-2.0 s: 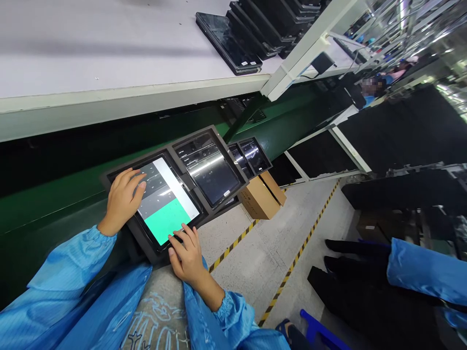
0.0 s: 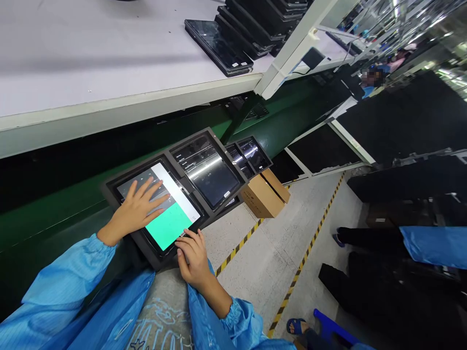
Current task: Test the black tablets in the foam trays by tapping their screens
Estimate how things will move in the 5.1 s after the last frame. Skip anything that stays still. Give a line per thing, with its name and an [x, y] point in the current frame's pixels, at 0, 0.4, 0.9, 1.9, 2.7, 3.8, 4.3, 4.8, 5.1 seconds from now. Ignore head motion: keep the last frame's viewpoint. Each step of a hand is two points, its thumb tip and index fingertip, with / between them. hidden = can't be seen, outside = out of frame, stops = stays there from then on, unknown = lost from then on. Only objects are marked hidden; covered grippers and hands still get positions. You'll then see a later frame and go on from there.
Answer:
left hand: [160, 207]/[169, 194] [163, 216]/[173, 200] [157, 211]/[163, 197] [153, 208]/[153, 204] [152, 204]/[154, 200] [131, 186]/[125, 169] [129, 186]/[127, 172] stops
right hand: [181, 251]/[174, 244] [181, 251]/[173, 246] [181, 251]/[173, 244] [181, 244]/[172, 235] [180, 249]/[171, 242] [179, 247]/[168, 238] [177, 249]/[167, 239] [176, 250]/[167, 241] [188, 244]/[179, 236]

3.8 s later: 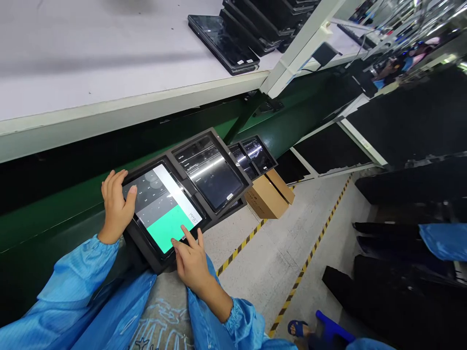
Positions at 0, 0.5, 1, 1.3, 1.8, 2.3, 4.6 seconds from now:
black foam tray with two tablets: [180, 193] [179, 195] [178, 195] [181, 198] [197, 196] [198, 196] [172, 144]
left hand: [133, 188]/[127, 171] [130, 188]/[129, 174] [130, 188]/[131, 176] [131, 189]/[131, 175] [121, 189]/[111, 178] [123, 188]/[111, 180] [111, 157]/[111, 164]
right hand: [180, 250]/[170, 241] [178, 252]/[168, 242] [178, 253]/[168, 243] [190, 248]/[181, 239] [249, 180]/[246, 175] [221, 144]/[225, 130] [218, 133]/[214, 138]

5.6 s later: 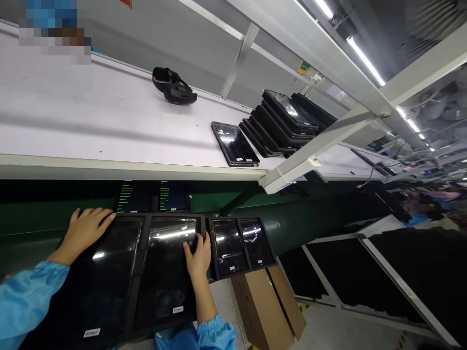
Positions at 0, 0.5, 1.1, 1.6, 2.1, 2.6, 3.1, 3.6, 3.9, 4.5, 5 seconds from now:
black foam tray with two tablets: [139, 275] [130, 271] [132, 276] [133, 287] [133, 280] [133, 281] [136, 281] [136, 276] [135, 275] [133, 274] [138, 270]
right hand: [187, 243]/[195, 234] [199, 217]/[196, 223] [196, 210]/[193, 214] [184, 235]/[186, 227] [181, 226]/[185, 225] [183, 254]/[188, 247] [182, 246]/[186, 241] [151, 292]/[152, 274] [176, 274]/[178, 263] [164, 305]/[166, 291] [139, 304]/[140, 290]

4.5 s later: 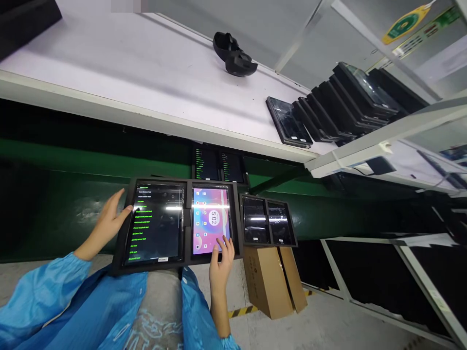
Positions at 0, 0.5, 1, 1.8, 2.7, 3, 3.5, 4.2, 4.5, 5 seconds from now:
left hand: [129, 205]/[123, 188] [136, 195]/[129, 184] [135, 196]/[133, 186] [134, 197]/[131, 188] stops
right hand: [216, 247]/[215, 239] [199, 241]/[197, 233] [205, 214]/[202, 204] [235, 237]/[241, 231] [216, 249]/[237, 241] [208, 248]/[234, 239] [208, 248]/[233, 240] [223, 201]/[238, 194] [218, 199]/[241, 192] [212, 226]/[236, 215]

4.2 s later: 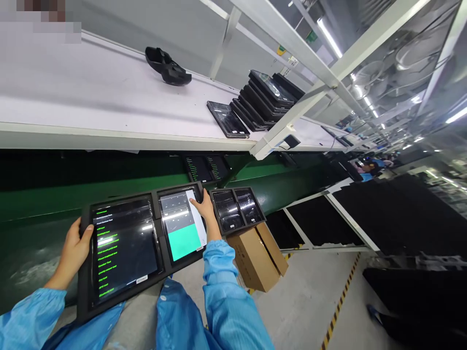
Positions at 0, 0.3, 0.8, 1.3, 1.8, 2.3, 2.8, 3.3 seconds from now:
left hand: [90, 224]/[90, 215] [92, 223]/[91, 215] [89, 226]/[86, 215] [88, 227]/[82, 217] [88, 228]/[80, 217] [91, 225]/[84, 217] stops
right hand: [192, 199]/[205, 188] [186, 198]/[206, 186] [187, 225]/[207, 208] [187, 245]/[205, 227] [188, 245]/[203, 228] [203, 221]/[212, 211] [186, 199]/[203, 187] [195, 194]/[204, 187]

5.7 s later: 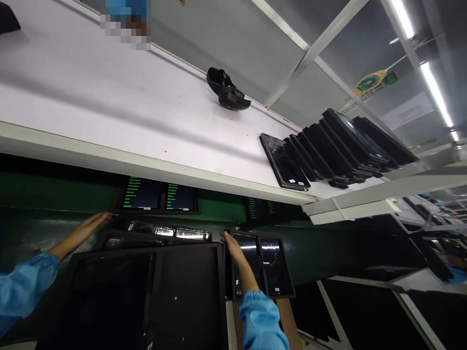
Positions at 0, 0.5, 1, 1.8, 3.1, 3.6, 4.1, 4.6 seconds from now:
black foam tray with two tablets: [161, 196] [162, 198] [175, 203] stops
black foam tray with one tablet: [152, 301] [152, 301] [152, 301] [145, 307] [154, 284] [154, 284] [162, 276] [147, 296]
right hand: [223, 229]/[217, 230] [193, 211]/[197, 209] [208, 208]/[207, 210] [207, 277]/[207, 268] stops

